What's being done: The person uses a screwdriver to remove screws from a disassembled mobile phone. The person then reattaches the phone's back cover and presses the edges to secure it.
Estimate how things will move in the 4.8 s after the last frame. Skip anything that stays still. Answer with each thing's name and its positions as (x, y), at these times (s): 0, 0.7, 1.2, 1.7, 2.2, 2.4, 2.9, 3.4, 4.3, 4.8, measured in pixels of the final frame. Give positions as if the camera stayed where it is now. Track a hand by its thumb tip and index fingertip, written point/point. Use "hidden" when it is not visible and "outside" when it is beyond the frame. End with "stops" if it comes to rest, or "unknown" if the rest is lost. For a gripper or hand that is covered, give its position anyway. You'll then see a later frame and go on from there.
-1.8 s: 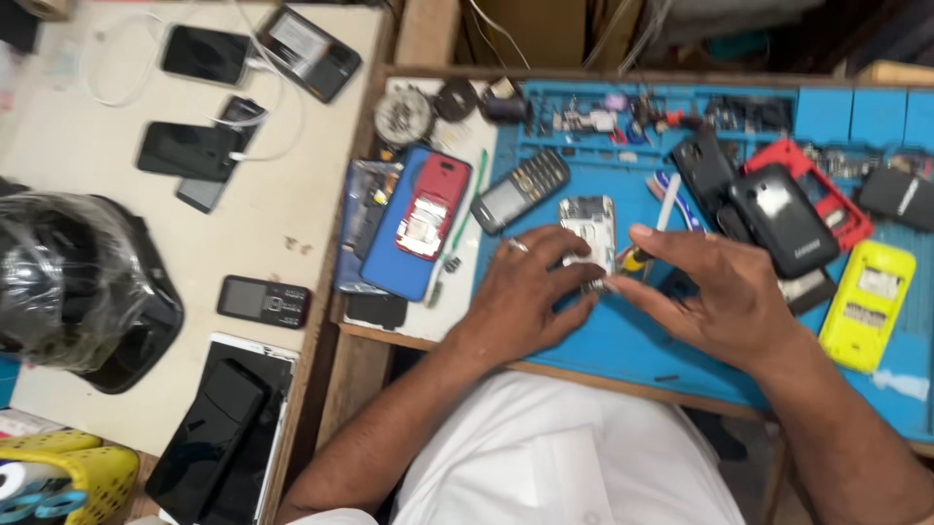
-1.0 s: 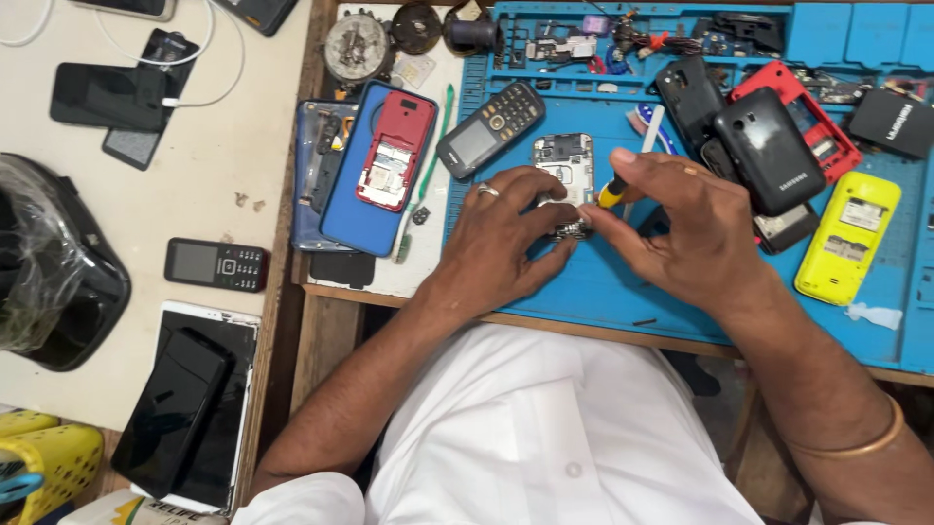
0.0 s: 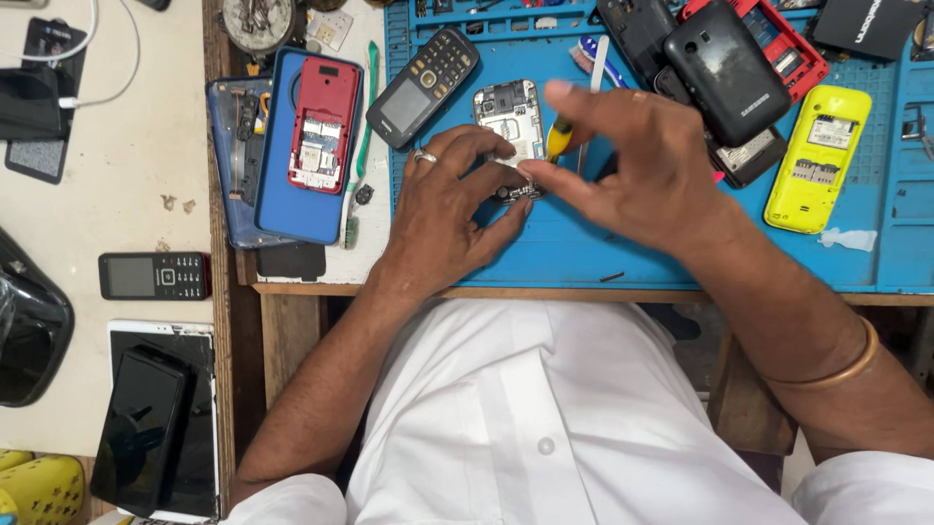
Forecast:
yellow and black screwdriver: (558, 140) (550, 141) (559, 125) (555, 136) (553, 139) (547, 147) (539, 156) (543, 148) (563, 129) (556, 142)
right hand: (533, 179)/(562, 93) (525, 168)/(553, 94) (535, 167)/(567, 72) (541, 178)/(554, 79) (544, 187)/(554, 75) (544, 191)/(543, 102) (521, 181)/(529, 113) (522, 180)/(537, 96) (547, 176)/(570, 79) (554, 180)/(571, 84)

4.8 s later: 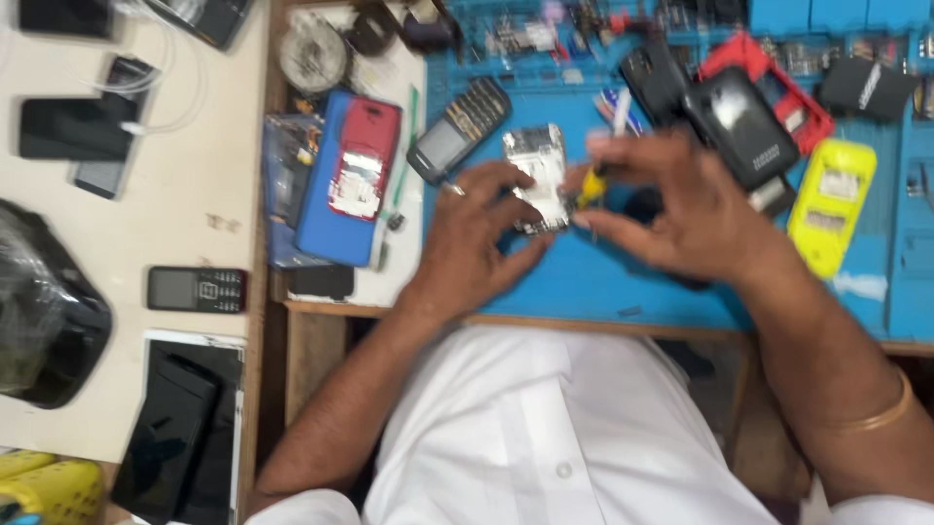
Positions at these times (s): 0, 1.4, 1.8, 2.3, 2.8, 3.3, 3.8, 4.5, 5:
yellow and black screwdriver: (591, 187) (607, 163) (609, 165) (639, 146) (634, 152) (634, 154) (630, 145) (614, 177) (604, 183)
disassembled silver smartphone: (537, 178) (544, 180) (544, 182) (547, 183) (548, 183) (547, 185) (536, 196) (552, 162) (559, 170)
left hand: (546, 243)/(536, 222) (558, 247)/(537, 228) (561, 245)/(539, 228) (564, 250)/(537, 232) (563, 256)/(537, 130) (563, 256)/(530, 133) (557, 203)/(515, 164) (556, 176)/(516, 116) (542, 167)/(530, 136)
right hand: (586, 221)/(609, 138) (589, 206)/(630, 118) (575, 201)/(634, 120) (637, 180)/(669, 142) (639, 185)/(668, 151) (643, 182)/(667, 147) (614, 180)/(613, 164) (595, 200)/(593, 175) (592, 189)/(588, 173)

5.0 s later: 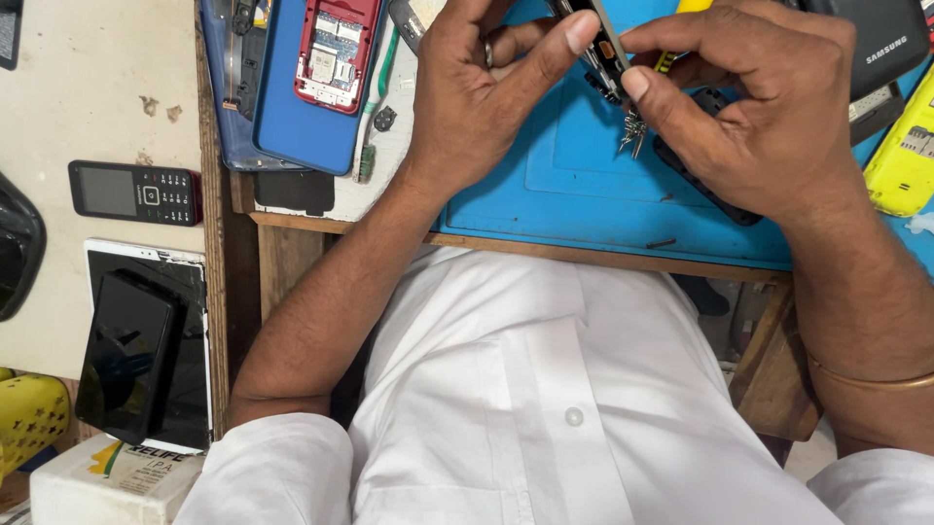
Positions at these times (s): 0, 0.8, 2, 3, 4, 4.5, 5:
yellow and black screwdriver: (667, 60) (661, 71) outside stops
disassembled silver smartphone: (598, 41) (592, 43) (539, 27) (543, 30) (577, 44) (582, 59) (590, 61)
left hand: (574, 35)/outside (557, 24)/(549, 2) (538, 11)/outside (557, 55)/outside (583, 74)/outside (590, 85)/outside (594, 90)/outside
right hand: (642, 71)/(640, 45) (641, 87)/(637, 53) (631, 90)/(627, 64) (617, 102)/(607, 77) (628, 63)/(622, 40) (628, 77)/(626, 64) (638, 56)/(642, 64)

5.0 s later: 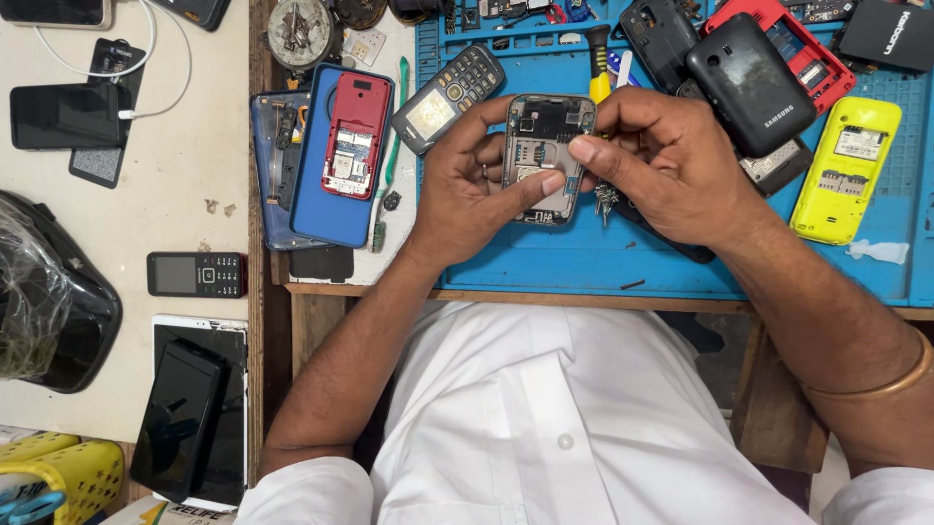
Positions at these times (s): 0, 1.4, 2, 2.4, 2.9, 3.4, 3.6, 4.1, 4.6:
disassembled silver smartphone: (546, 157) (566, 140) (461, 95) (480, 102) (496, 99) (505, 113) (510, 119) (555, 145) (585, 174)
black phone back cover frame: (668, 230) (668, 230) (668, 230) (668, 230) (661, 213) (673, 229) (679, 200) (644, 145) (614, 150)
left hand: (552, 178)/(534, 107) (534, 164)/(552, 150) (433, 97)/(451, 107) (456, 109)/(468, 103) (478, 111)/(480, 89) (494, 122)/(490, 104) (494, 130)/(493, 105) (534, 157)/(545, 111) (547, 161)/(578, 127)
right hand: (581, 153)/(588, 157) (594, 146)/(601, 154) (571, 155)/(550, 125) (674, 184)/(691, 138) (662, 243)/(685, 161) (662, 259)/(665, 177) (675, 186)/(670, 138) (693, 107)/(681, 84) (659, 122)/(654, 93)

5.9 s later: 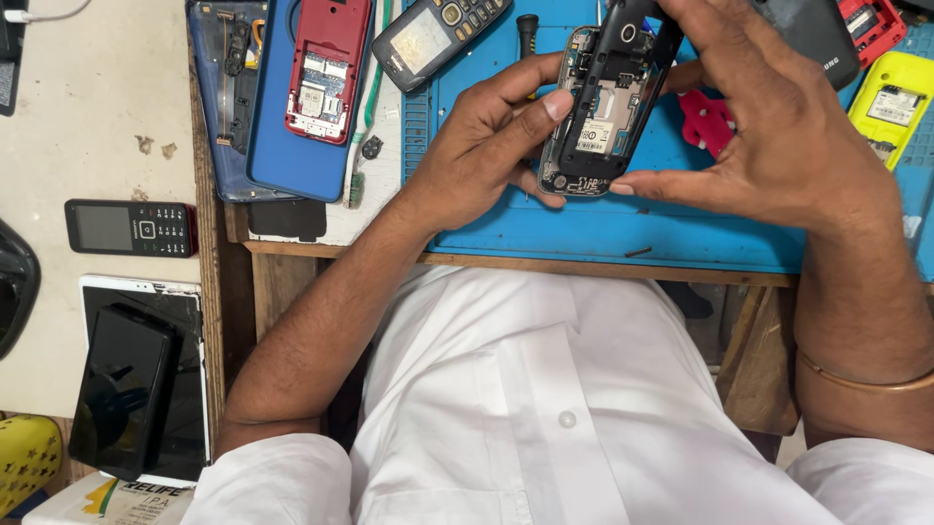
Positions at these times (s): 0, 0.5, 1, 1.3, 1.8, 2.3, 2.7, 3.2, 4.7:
disassembled silver smartphone: (598, 120) (596, 120) (586, 108) (584, 114) (584, 111) (593, 97) (590, 95) (597, 98) (606, 114)
black phone back cover frame: (619, 90) (614, 91) (619, 84) (657, 101) (610, 115) (675, 71) (633, 86) (612, 89) (609, 119)
left hand: (556, 102)/(590, 55) (552, 104)/(587, 57) (542, 91)/(578, 49) (562, 116)/(587, 59) (556, 104)/(584, 50) (549, 98)/(577, 40) (548, 97)/(579, 35) (552, 99)/(583, 36) (569, 144)/(590, 84)
right hand: (621, 190)/outside (606, 211)/outside (611, 195)/outside (606, 223)/(648, 9) (590, 226)/(631, 11) (622, 170)/outside (595, 199)/outside (583, 196)/outside (655, 104)/(669, 61)

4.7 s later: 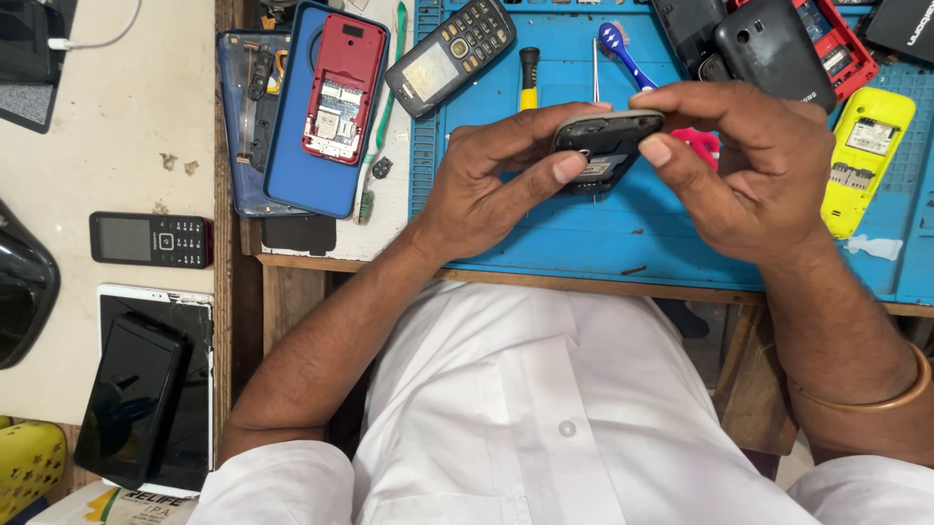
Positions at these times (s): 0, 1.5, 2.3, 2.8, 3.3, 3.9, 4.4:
disassembled silver smartphone: (603, 146) (557, 122) (542, 143) (544, 134) (559, 150) (569, 131) (573, 165)
black phone back cover frame: (606, 150) (561, 122) (546, 143) (548, 140) (562, 156) (569, 138) (573, 171)
left hand: (570, 172)/(588, 120) (487, 83)/(519, 84) (532, 125)/(537, 109) (526, 135)/(530, 109) (548, 163)/(548, 136) (526, 149)/(530, 105) (546, 158)/(554, 140)
right hand: (647, 138)/(658, 101) (616, 167)/(620, 144) (591, 172)/(601, 159) (585, 174)/(613, 143) (588, 176)/(598, 143) (620, 144)/(623, 116) (580, 176)/(594, 167)

